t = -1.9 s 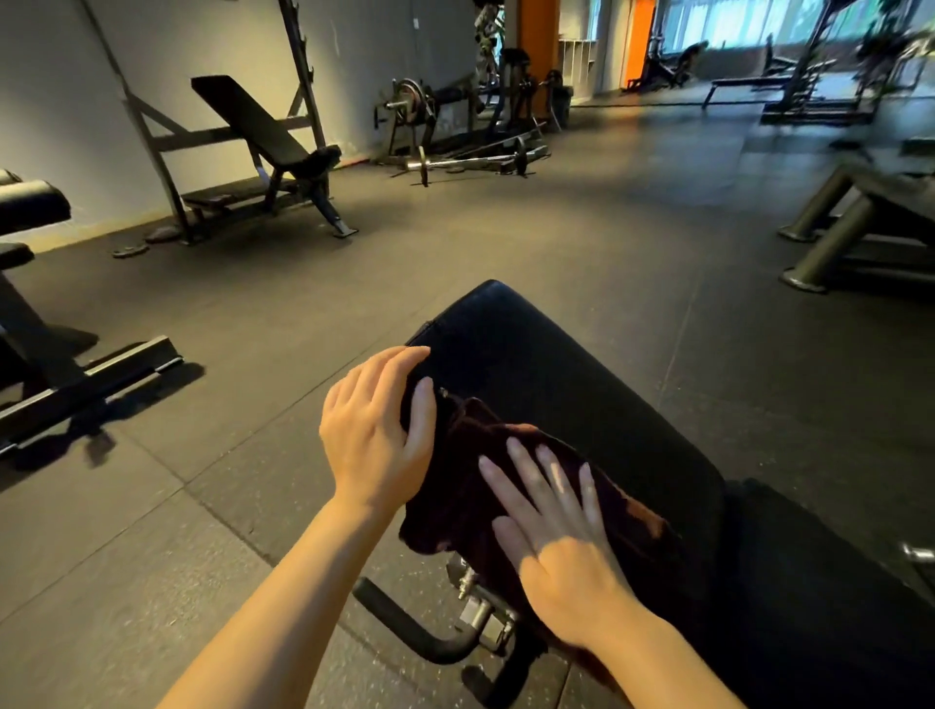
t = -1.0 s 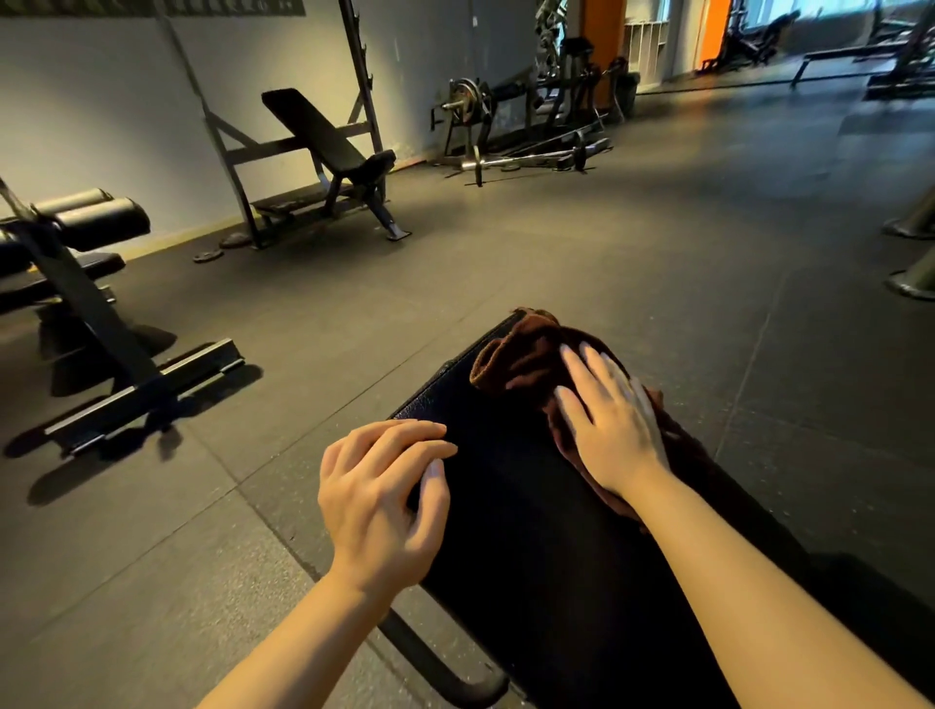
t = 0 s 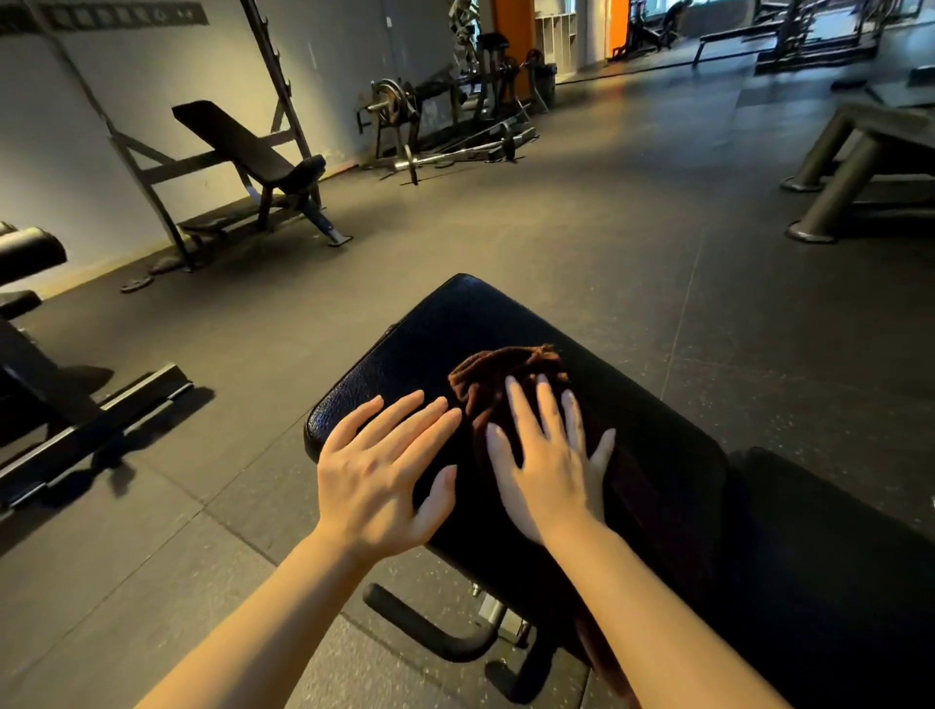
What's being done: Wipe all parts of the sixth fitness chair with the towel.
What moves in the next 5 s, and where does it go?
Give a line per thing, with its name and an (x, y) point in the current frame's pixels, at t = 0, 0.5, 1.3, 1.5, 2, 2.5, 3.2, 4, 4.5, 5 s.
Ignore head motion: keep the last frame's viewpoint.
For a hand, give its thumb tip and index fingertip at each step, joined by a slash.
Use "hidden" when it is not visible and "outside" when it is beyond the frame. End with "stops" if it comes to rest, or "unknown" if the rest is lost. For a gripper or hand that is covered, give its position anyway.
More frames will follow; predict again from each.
brown towel: (533, 424) (550, 368) (597, 515) (605, 437) (625, 417) (580, 501) (498, 334) (679, 530) (637, 603) (634, 588)
left hand: (450, 454)/(455, 413) (446, 453)/(452, 417) (521, 520)/(519, 470) (524, 516)/(528, 463) (518, 518)/(526, 476) (457, 457)/(450, 411) (450, 430)/(448, 406) (468, 436)/(456, 408) (519, 514)/(509, 451) (513, 512)/(500, 464)
right hand: (500, 426)/(517, 371) (532, 339)/(551, 313) (560, 523)/(579, 451) (581, 429)/(596, 384) (605, 400)/(625, 375) (539, 515)/(555, 454) (473, 333)/(475, 295) (643, 547)/(656, 499) (594, 669)/(587, 566) (594, 692)/(585, 577)

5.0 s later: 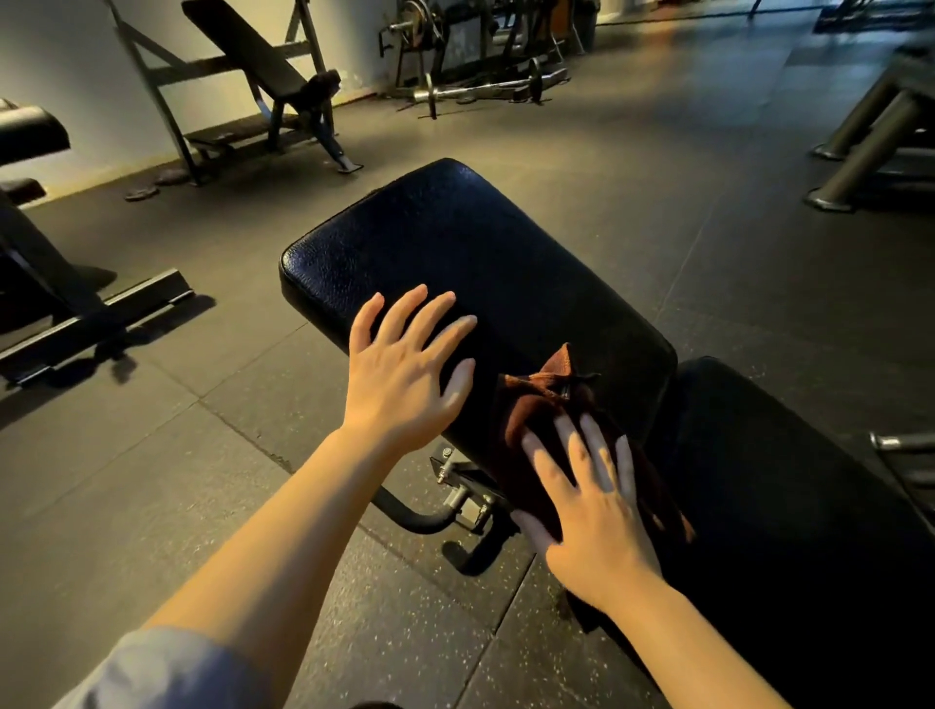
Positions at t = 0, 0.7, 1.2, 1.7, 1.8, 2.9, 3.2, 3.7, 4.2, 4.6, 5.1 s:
brown towel: (570, 439) (565, 463) (394, 348) (328, 309) (353, 330) (484, 405) (424, 373) (517, 450) (617, 579) (645, 579) (722, 398)
left hand: (468, 357)/(464, 323) (480, 393)/(480, 360) (296, 373)/(310, 370) (282, 377)/(294, 365) (283, 378)/(294, 364) (306, 378)/(317, 366) (335, 382)/(348, 365) (473, 433)/(490, 391) (567, 498)/(582, 465) (579, 466)/(577, 450) (578, 475)/(582, 445)
right hand: (522, 515)/(529, 428) (552, 528)/(559, 446) (366, 387)/(365, 282) (300, 352)/(299, 256) (345, 389)/(322, 322) (501, 462)/(464, 433) (430, 415)/(400, 356) (505, 482)/(528, 411) (609, 607)/(645, 559) (629, 506)/(653, 455) (724, 363)/(743, 356)

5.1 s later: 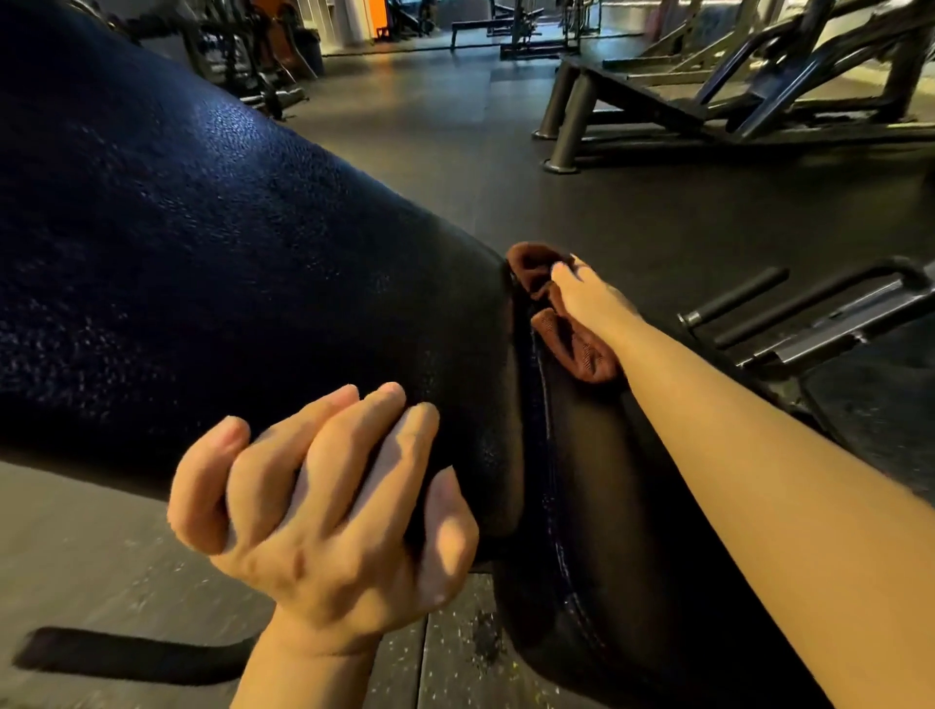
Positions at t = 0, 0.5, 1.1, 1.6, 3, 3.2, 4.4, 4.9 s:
brown towel: (562, 310) (602, 523) (608, 584) (668, 627) (756, 442) (756, 444) (794, 469) (718, 482)
left hand: (431, 453)/(422, 405) (424, 428)/(408, 407) (448, 450)/(432, 424) (487, 479)/(468, 436) unknown
right hand: (553, 264)/(565, 258) (559, 453)/(553, 384) (624, 692)/(577, 640) outside/(637, 674) (731, 375)/(740, 374) (731, 383)/(736, 378) (724, 459)/(706, 420) (757, 488)/(736, 437)

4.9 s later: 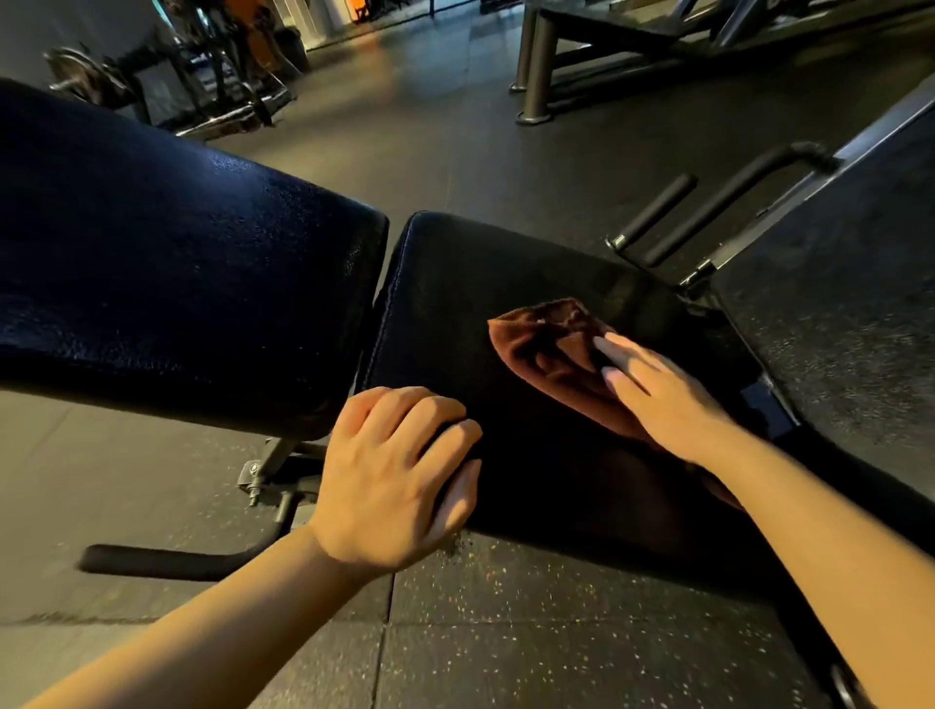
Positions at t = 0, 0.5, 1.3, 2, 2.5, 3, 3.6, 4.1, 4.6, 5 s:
brown towel: (577, 365) (533, 427) (679, 448) (653, 487) (497, 426) (599, 481) (545, 476) (684, 504) (766, 474) (783, 506)
left hand: (475, 445)/(467, 422) (471, 435)/(468, 422) (470, 444)/(470, 434) (460, 485)/(477, 443) (420, 470)/(424, 458) (413, 503)/(407, 428) (466, 510)/(458, 438) (671, 600)/(666, 521) (840, 597)/(806, 471) (772, 595)/(825, 515)
right hand: (603, 364)/(592, 326) (525, 489)/(527, 489) (684, 462)/(699, 440) (643, 600)/(627, 459) (463, 487)/(452, 398) (596, 591)/(600, 463) (534, 542)/(529, 437) (708, 619)/(703, 464) outside outside

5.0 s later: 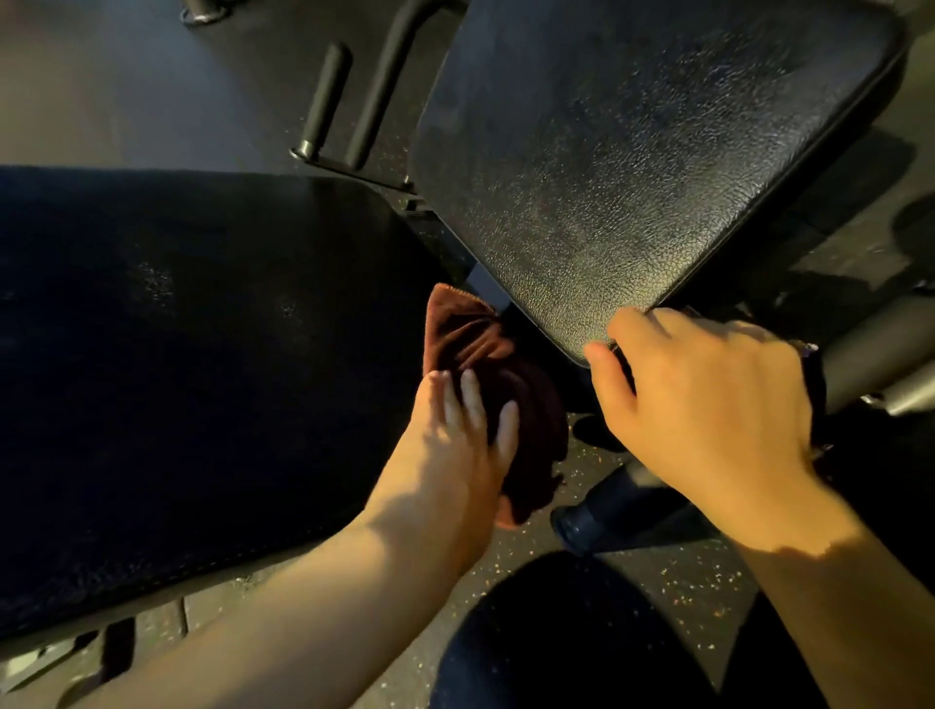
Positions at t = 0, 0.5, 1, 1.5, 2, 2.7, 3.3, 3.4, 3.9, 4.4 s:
brown towel: (489, 387) (451, 396) (464, 410) (432, 419) (460, 410) outside (113, 323) (117, 320) (170, 408) (507, 271)
left hand: (502, 477)/(523, 379) (551, 447)/(521, 353) (497, 487)/(518, 385) (501, 487)/(480, 366) (502, 478)/(529, 389) outside/(0, 482) (136, 299)/(123, 246) (138, 303)/(118, 245) (221, 415)/(200, 312) (467, 162)/(448, 40)
right hand: (611, 335)/(645, 348) (599, 347)/(624, 368) (603, 393)/(640, 390) (614, 376)/(637, 393) (588, 392)/(608, 392) (5, 540)/(12, 502) (222, 444)/(218, 386) (224, 444)/(226, 395) (255, 359)/(285, 317) (461, 164)/(453, 71)

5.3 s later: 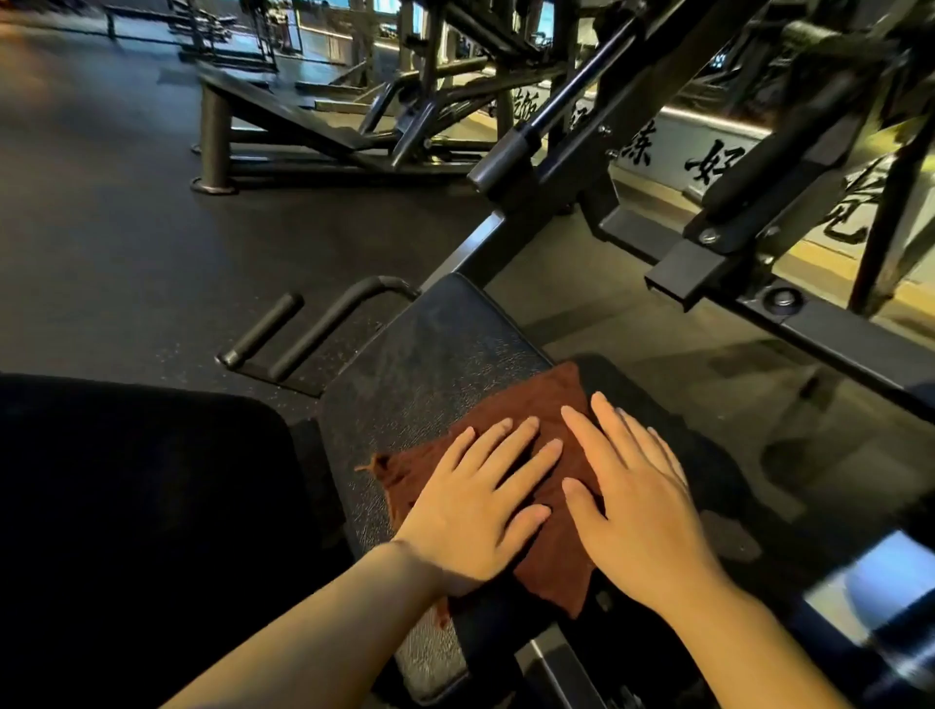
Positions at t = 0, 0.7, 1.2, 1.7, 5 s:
brown towel: (504, 475) (502, 420) (523, 481) hidden hidden
left hand: (544, 509)/(552, 450) (551, 414)/(546, 351) (632, 544)/(632, 467) unknown
right hand: (569, 468)/(563, 398) (568, 430)/(591, 363) (687, 467)/(679, 412) unknown

